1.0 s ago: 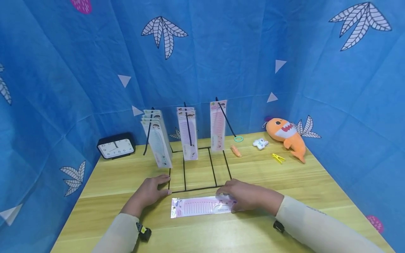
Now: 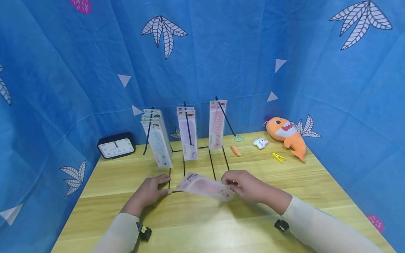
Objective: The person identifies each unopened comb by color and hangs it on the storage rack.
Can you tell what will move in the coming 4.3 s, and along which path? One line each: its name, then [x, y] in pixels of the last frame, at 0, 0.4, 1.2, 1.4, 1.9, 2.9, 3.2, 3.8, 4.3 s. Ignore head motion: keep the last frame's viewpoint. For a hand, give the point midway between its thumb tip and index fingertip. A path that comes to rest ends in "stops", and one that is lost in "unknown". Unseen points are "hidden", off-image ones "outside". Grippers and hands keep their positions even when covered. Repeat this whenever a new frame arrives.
pink comb in plastic packaging: [205, 187] [227, 165] [233, 160] [230, 155] [225, 142] [220, 132] stops
right hand: [227, 186] [237, 177] [239, 173] [237, 168] [233, 156] [229, 146] stops

